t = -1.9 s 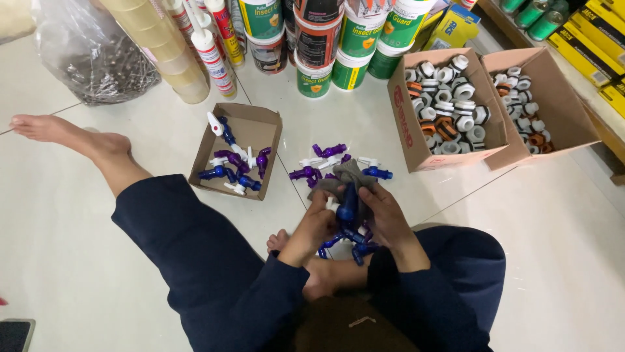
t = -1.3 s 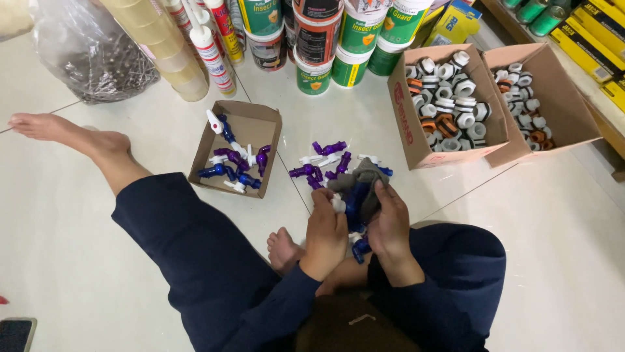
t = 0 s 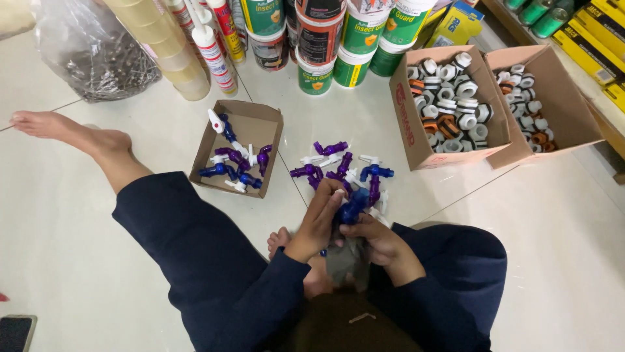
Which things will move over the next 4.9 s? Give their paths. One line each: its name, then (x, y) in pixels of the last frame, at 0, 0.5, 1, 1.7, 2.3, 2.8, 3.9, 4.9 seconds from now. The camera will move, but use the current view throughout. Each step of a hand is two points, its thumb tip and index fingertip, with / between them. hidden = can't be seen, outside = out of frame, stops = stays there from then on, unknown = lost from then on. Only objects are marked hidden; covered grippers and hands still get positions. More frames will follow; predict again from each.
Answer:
grey cloth: (347, 259) (354, 210) (354, 185) (364, 200) (378, 201) (372, 207) (349, 253) (379, 213)
blue plastic tap with white handle: (352, 208) (331, 201) (329, 198) (330, 201) (333, 204) (330, 207) (329, 202) (211, 166)
left hand: (335, 189)/(343, 193) (344, 208)/(334, 210) (330, 200)/(334, 191) (330, 206)/(333, 196) (334, 208)/(340, 205) (320, 197)/(329, 199) (328, 203)/(337, 197) (368, 251)/(348, 240)
right hand: (344, 227)/(338, 228) (336, 219)/(350, 222) (349, 204)/(344, 206) (344, 211)/(348, 217) (341, 218)/(357, 205) (397, 206)/(365, 188) (355, 201)/(346, 217) (397, 184)/(387, 195)

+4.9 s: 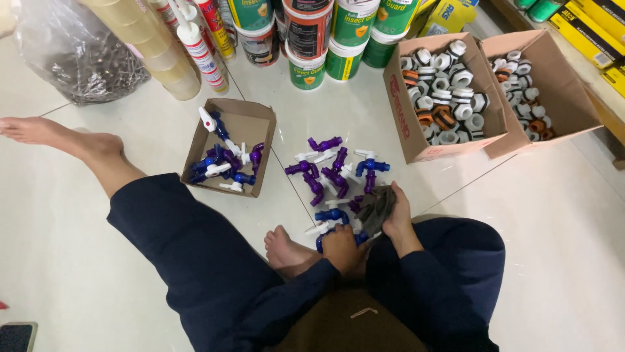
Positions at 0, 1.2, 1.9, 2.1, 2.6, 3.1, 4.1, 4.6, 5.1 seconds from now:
grey cloth: (377, 207) (336, 221) (355, 182) (341, 193) (344, 196) (361, 180) (351, 168) (348, 189) (336, 252)
blue plastic tap with white handle: (357, 236) (313, 186) (320, 180) (314, 174) (329, 173) (327, 179) (348, 197) (334, 182) (332, 193)
left hand: (367, 246)/(347, 235) (317, 194)/(318, 192) (316, 173)/(326, 187) (315, 176)/(314, 180) (339, 192)/(326, 188) (325, 192)/(321, 187) (342, 208)/(339, 197) (326, 199)/(319, 184) (317, 197)/(322, 186)
right hand: (394, 178)/(385, 189) (334, 197)/(336, 216) (356, 187)/(348, 173) (339, 181)/(330, 183) (326, 196)/(340, 211) (361, 189)/(349, 181) (361, 173)/(349, 176) (335, 200)/(340, 210) (330, 221)/(325, 225)

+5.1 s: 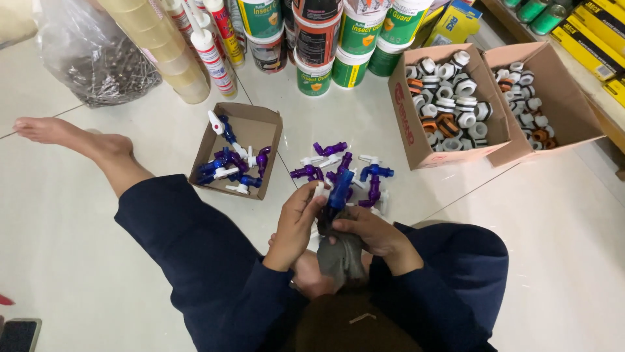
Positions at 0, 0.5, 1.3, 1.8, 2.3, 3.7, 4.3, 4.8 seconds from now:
grey cloth: (341, 254) (340, 217) (377, 212) (376, 217) (376, 210) (347, 211) (354, 208) (355, 214)
blue plastic tap with white handle: (338, 196) (332, 193) (257, 154) (247, 134) stops
blue plastic tap with white handle: (335, 235) (335, 235) (335, 235) (335, 235) (333, 201) (320, 182) (340, 202) (343, 200)
left hand: (324, 199)/(328, 188) (322, 191)/(318, 190) (258, 159)/(249, 162) (321, 221)/(319, 221) (313, 205)/(310, 200) (309, 195)/(313, 178) (334, 214)/(343, 212) (337, 211)/(348, 214)
right hand: (335, 223)/(330, 227) (322, 221)/(338, 218) (391, 182)/(384, 196) (394, 190)/(393, 197) (395, 188)/(388, 192) (354, 190)/(349, 184) (345, 194)/(346, 187) (341, 187)/(346, 199)

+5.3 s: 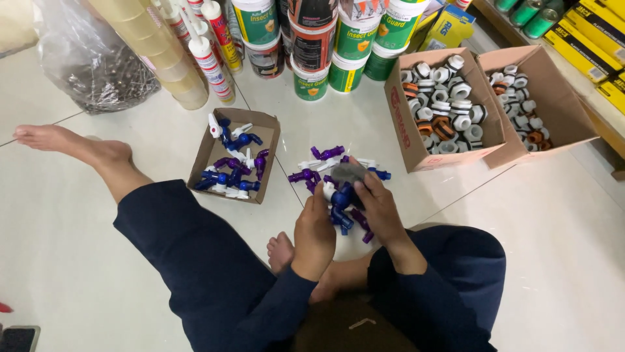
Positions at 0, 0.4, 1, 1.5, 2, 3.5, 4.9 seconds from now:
grey cloth: (350, 176) (365, 196) (371, 204) (359, 199) (358, 221) (338, 210) (341, 238)
blue plastic tap with white handle: (341, 198) (350, 202) (347, 196) (338, 197) (341, 197) (327, 194) (324, 199)
left hand: (320, 214)/(318, 182) (330, 215)/(338, 195) (343, 215)/(347, 208) (336, 218)/(339, 211) (339, 218)/(342, 211) (313, 196)/(315, 206) (308, 199)/(321, 203)
right hand: (354, 181)/(345, 162) (373, 172)/(364, 172) (391, 166)/(377, 188) (341, 192)/(358, 209) (347, 197)/(348, 198) (340, 217)/(329, 213) (344, 214)/(341, 206)

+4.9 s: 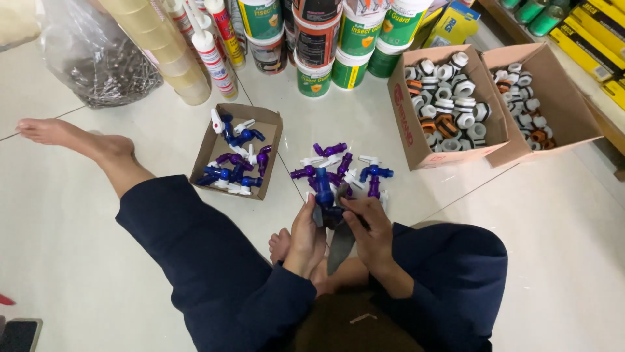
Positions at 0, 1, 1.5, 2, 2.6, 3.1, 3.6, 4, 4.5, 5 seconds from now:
grey cloth: (342, 235) (341, 232) (336, 206) (334, 207) (342, 221) (349, 232) (344, 207) (351, 211) (350, 201) (346, 192)
blue plastic tap with white handle: (325, 196) (332, 202) (311, 206) (305, 195) (229, 142) stops
purple plastic tap with white handle: hidden hidden hidden hidden hidden (343, 195) (333, 191) (321, 194) (327, 212) (339, 220)
left hand: (308, 195)/(322, 199) (323, 198)/(321, 192) (308, 198)/(312, 201) (301, 185)/(305, 190) (270, 168)/(271, 165) (335, 195)/(337, 195) (325, 194)/(324, 199) (309, 187)/(312, 199) (317, 201)/(324, 204) (330, 204)/(336, 200)
right hand: (345, 211)/(342, 202) (327, 221)/(331, 203) (327, 216)/(328, 188) (328, 207)/(339, 212) (365, 221)/(371, 209) (349, 200)/(348, 200) (342, 193)/(333, 193) (358, 196)/(346, 202) (352, 207)/(355, 177) (343, 209)/(348, 185)

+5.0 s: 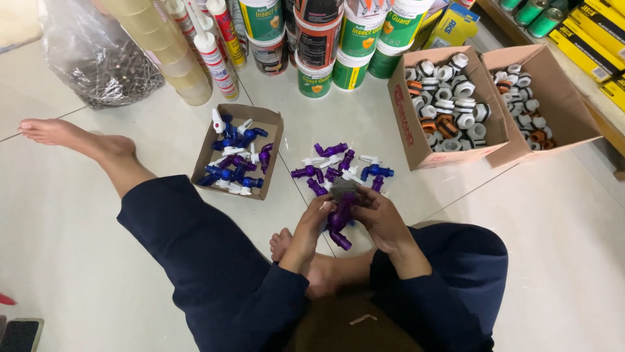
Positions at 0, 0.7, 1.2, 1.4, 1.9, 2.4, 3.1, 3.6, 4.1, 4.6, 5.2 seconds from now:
grey cloth: (346, 191) (351, 193) (351, 225) (352, 219) (357, 246) (344, 193) (356, 189) (363, 214) (361, 202) (368, 193) hidden
purple plastic tap with white handle: (339, 219) (332, 202) (333, 205) (331, 195) (337, 199) (330, 204) (337, 213) (339, 201) (334, 200) (314, 191) (320, 198)
left hand: (330, 203)/(336, 199) (314, 195)/(326, 204) (318, 193)/(327, 207) (312, 187)/(321, 198) (322, 199)/(328, 194) (313, 186)/(322, 199) (330, 194)/(353, 214) (335, 202)/(339, 204) (328, 196)/(331, 205) (315, 186)/(322, 191) (336, 198)/(329, 200)
right hand: (343, 208)/(348, 184) (350, 194)/(350, 184) (363, 216)/(353, 220) (361, 203)/(352, 191) (342, 218)/(356, 230) (355, 197)/(352, 196) (343, 194)/(346, 198) (368, 182)/(351, 203) (357, 210)/(362, 206) (382, 191)/(373, 174) (341, 204)/(361, 217)

